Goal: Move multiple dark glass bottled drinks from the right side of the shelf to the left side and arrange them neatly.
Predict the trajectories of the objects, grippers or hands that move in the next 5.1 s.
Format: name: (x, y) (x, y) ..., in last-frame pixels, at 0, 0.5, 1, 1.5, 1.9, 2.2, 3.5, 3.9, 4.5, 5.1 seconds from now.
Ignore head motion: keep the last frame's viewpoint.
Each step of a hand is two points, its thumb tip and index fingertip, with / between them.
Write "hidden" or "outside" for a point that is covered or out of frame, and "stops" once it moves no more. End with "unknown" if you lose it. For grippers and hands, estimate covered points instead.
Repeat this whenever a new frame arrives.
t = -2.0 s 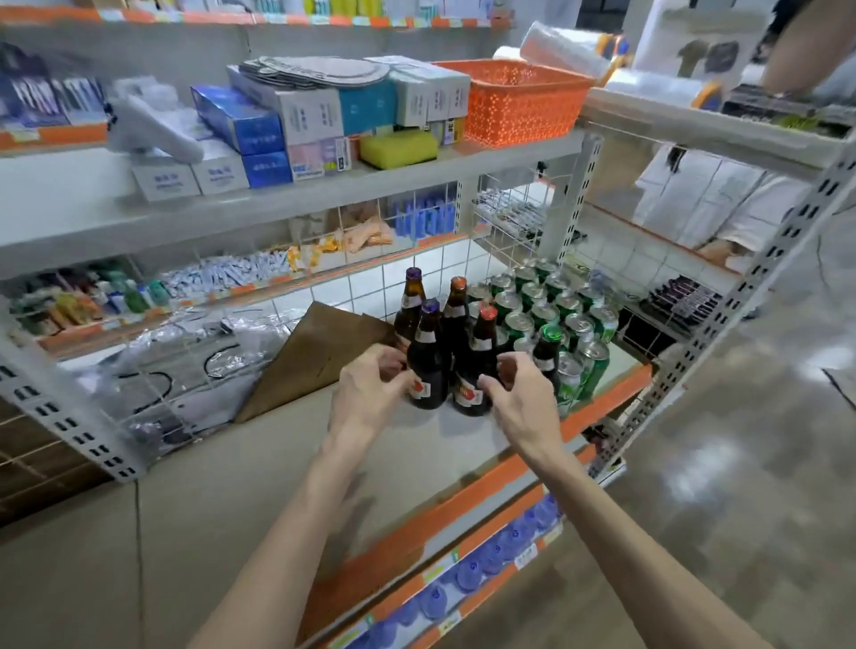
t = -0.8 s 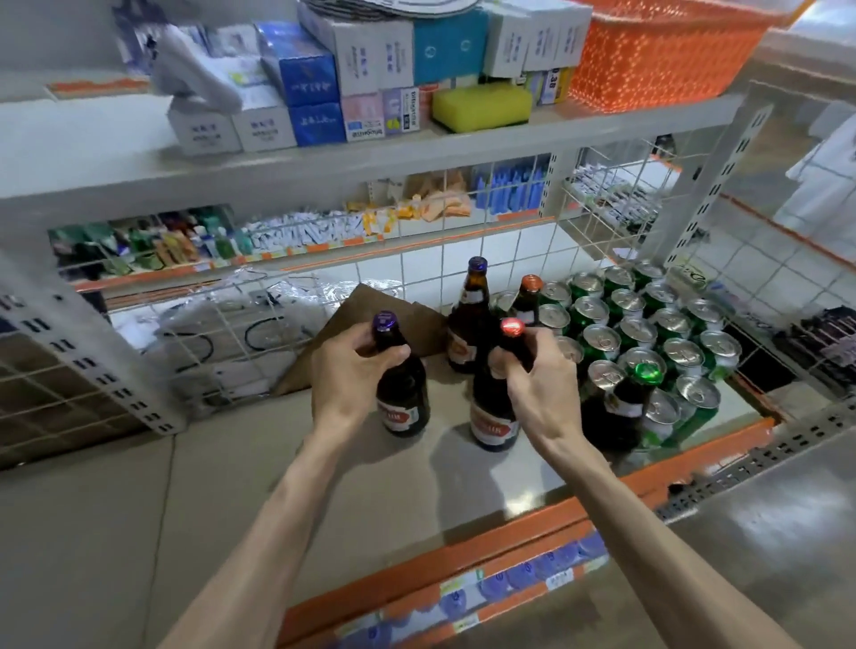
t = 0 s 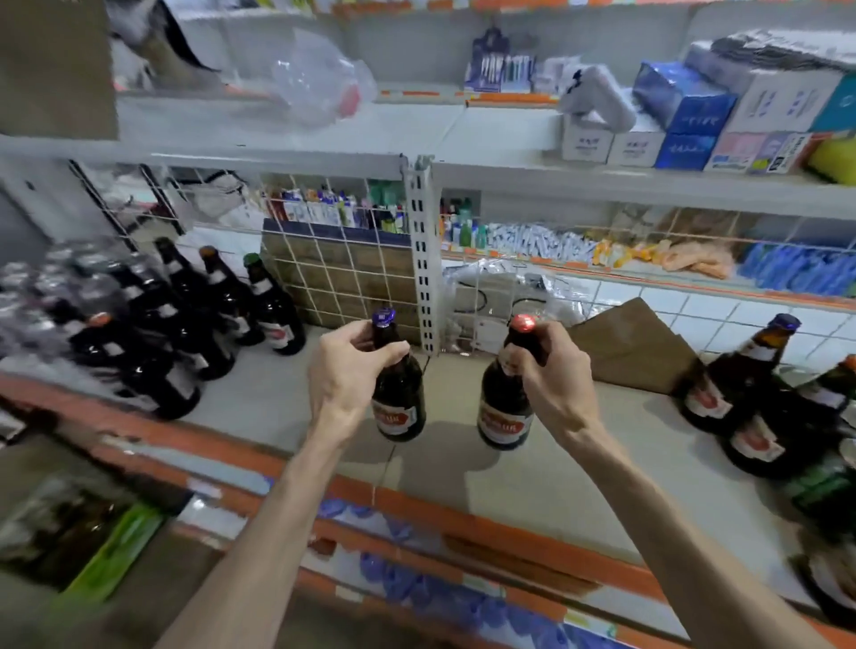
dark bottle with purple cap: (396, 385) (268, 375) (192, 363) (171, 366) (191, 372) (199, 370) (202, 379) (205, 380) (199, 374) (199, 374)
dark bottle with red cap: (508, 391) (367, 381) (280, 354) (229, 335) (237, 331) (241, 325) stops
left hand: (409, 345)/(397, 338) (273, 334)/(262, 325) (190, 323)/(180, 313) (163, 330)/(157, 320) (182, 339)/(179, 324) (189, 340)/(186, 324) (182, 351)/(180, 333) (181, 352)/(177, 333) (218, 325)/(221, 301) (566, 469)/(564, 438)
right hand: (514, 352)/(521, 338) (371, 339)/(372, 327) (273, 309)/(279, 300) (222, 295)/(230, 286) (226, 297)/(236, 287) (225, 293)/(243, 283) (217, 303)/(234, 289) (218, 306)/(241, 291) (277, 340)/(294, 335) (630, 507)/(652, 496)

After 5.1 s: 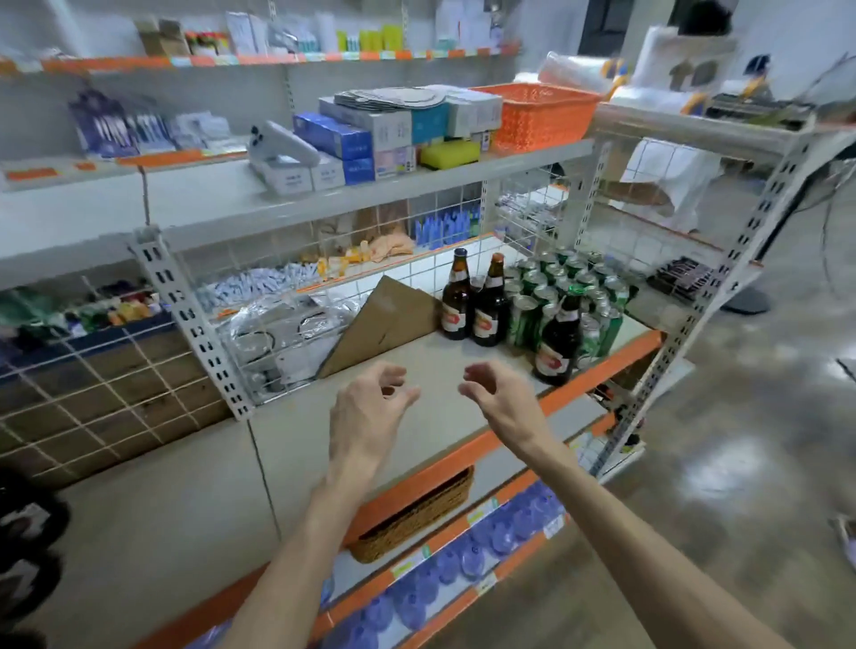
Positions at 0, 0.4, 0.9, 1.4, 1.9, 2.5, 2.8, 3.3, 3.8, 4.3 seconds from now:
dark bottle with blue cap: (456, 298) (456, 298) (456, 298) (459, 297) (452, 303) (326, 352) (218, 431) (62, 507) (66, 524) (54, 523)
dark bottle with orange cap: (490, 305) (490, 305) (490, 305) (488, 306) (486, 307) (390, 332) (294, 371) (175, 421) (130, 449) (94, 455)
left hand: (419, 388)/(405, 373) (473, 326)/(461, 316) (465, 288)/(452, 277) (470, 268)/(458, 254) (456, 275)/(451, 265) (329, 306)/(304, 301) (215, 377)/(182, 378) (48, 458)/(28, 452) (50, 482)/(15, 476) (45, 488)/(12, 475)
right hand: (460, 385)/(464, 373) (516, 327)/(519, 320) (502, 286)/(511, 283) (490, 269)/(497, 261) (489, 267)/(493, 265) (385, 286)/(385, 284) (284, 319)/(278, 316) (130, 375)/(132, 370) (82, 408)/(79, 401) (43, 422)/(42, 421)

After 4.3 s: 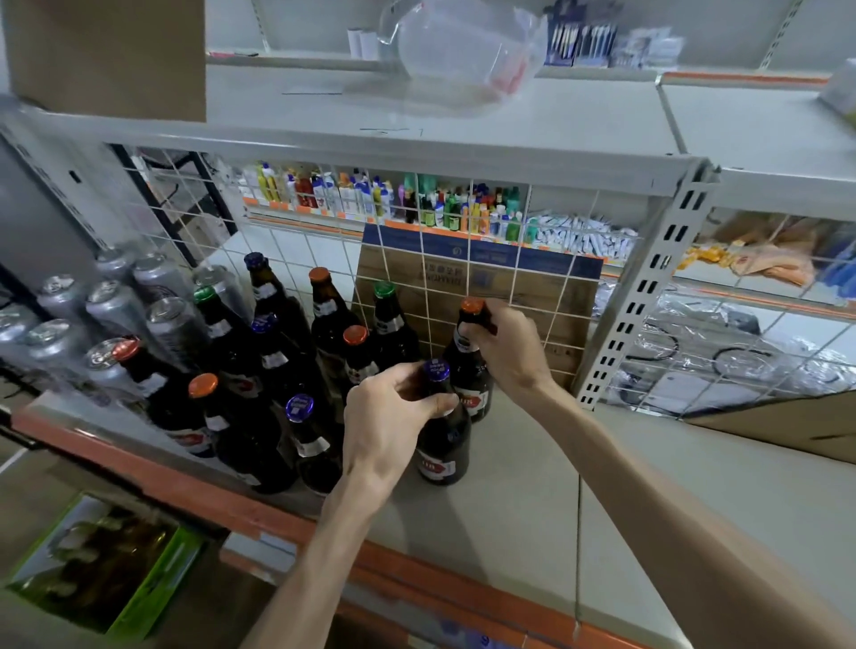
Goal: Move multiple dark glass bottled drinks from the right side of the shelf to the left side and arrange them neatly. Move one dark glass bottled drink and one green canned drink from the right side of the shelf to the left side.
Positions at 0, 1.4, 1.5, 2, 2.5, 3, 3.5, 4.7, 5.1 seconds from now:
dark bottle with orange cap: (468, 365) (462, 358) (460, 357) (457, 350) (458, 359) stops
left hand: (456, 399)/(439, 366) (453, 406)/(438, 368) (451, 404)/(434, 367) (448, 399)/(430, 370) (569, 414)/(551, 360) outside outside outside outside
right hand: (468, 323)/(466, 321) (458, 318)/(459, 309) (455, 319)/(456, 311) (450, 326)/(455, 315) (586, 420)/(594, 403) outside outside outside outside

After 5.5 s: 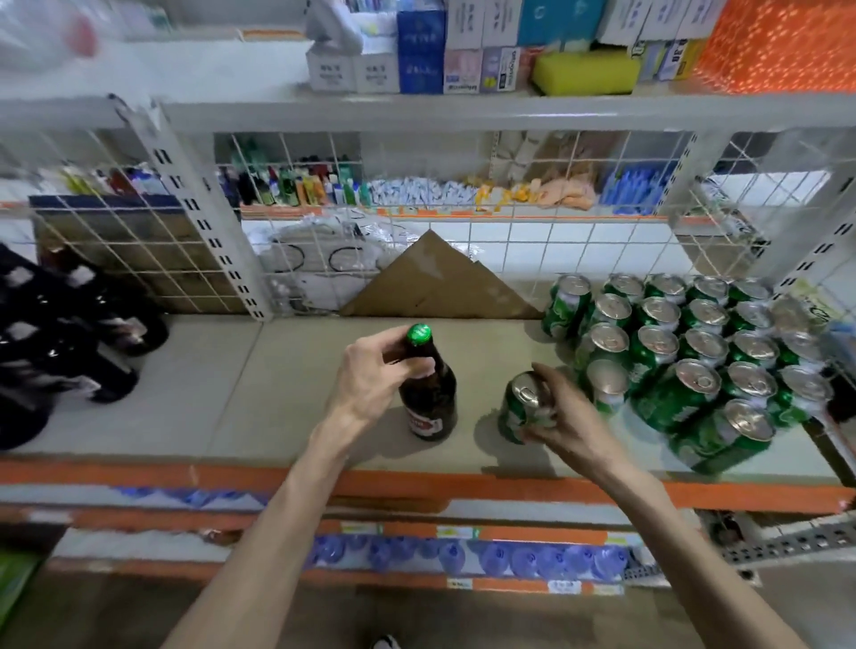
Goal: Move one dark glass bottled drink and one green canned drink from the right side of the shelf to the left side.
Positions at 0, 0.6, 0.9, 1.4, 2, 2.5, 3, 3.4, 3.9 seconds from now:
dark bottle with green cap: (428, 388) (239, 380) (71, 374) outside outside outside outside outside outside
green drink can: (523, 408) (326, 356) (157, 344) (47, 332) (83, 317) (88, 317) (83, 316) (95, 318) (74, 318)
left hand: (438, 363)/(429, 340) (219, 352)/(209, 323) (39, 343)/(34, 318) outside outside outside outside outside outside
right hand: (522, 434)/(531, 369) (338, 365)/(355, 322) (189, 347)/(204, 309) (89, 334)/(116, 301) (129, 322)/(135, 294) (136, 325)/(139, 300) (140, 328)/(136, 302) (146, 334)/(163, 295) (127, 338)/(149, 299)

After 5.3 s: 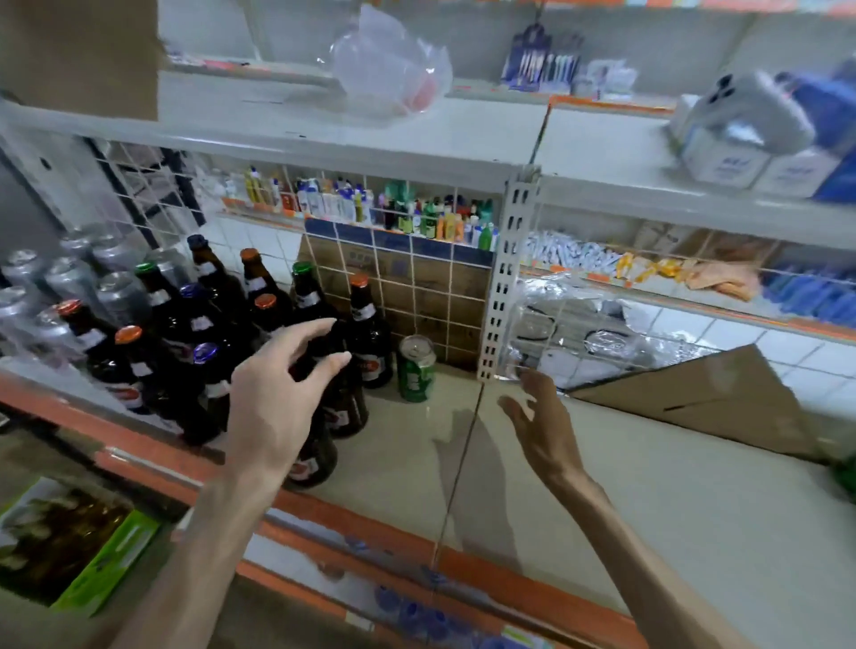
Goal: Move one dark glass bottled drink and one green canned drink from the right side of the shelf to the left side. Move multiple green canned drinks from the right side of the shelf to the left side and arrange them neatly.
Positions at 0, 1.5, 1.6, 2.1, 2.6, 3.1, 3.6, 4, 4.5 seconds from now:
green drink can: hidden outside outside outside outside outside (674, 467) (422, 456) (377, 461)
green drink can: hidden outside outside outside outside outside (779, 483) (558, 436) (455, 421)
left hand: (346, 359)/(335, 321) outside outside outside outside outside (677, 472)/(631, 413) (419, 461)/(414, 409) (370, 469)/(372, 424)
right hand: (503, 398)/(523, 372) outside outside outside outside outside (777, 492)/(804, 455) (555, 448)/(568, 410) (445, 426)/(459, 392)

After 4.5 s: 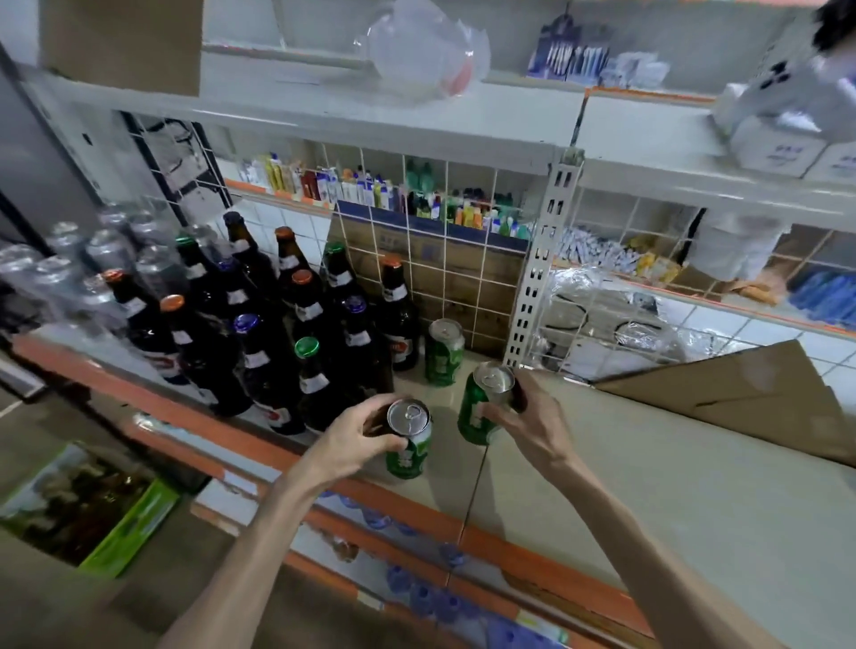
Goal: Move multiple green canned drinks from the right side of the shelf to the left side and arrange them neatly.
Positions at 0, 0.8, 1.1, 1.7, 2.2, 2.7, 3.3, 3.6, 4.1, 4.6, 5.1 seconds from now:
green drink can: (486, 403) (437, 377) (442, 384) (434, 386) (432, 394) stops
green drink can: outside outside outside outside outside outside outside outside outside (828, 442) (595, 411)
green drink can: outside outside outside outside outside outside outside outside outside outside (654, 418)
left hand: (400, 446)/(402, 402) (399, 452)/(407, 403) (399, 451)/(407, 403) (399, 463)/(402, 405) (519, 445)/(527, 418) outside outside outside outside outside/(842, 415) (661, 387)/(586, 381)
right hand: (477, 406)/(491, 374) (421, 388)/(437, 360) (431, 395)/(445, 364) (422, 399)/(446, 362) (598, 498)/(612, 482) outside outside outside outside outside (679, 427)/(687, 385)

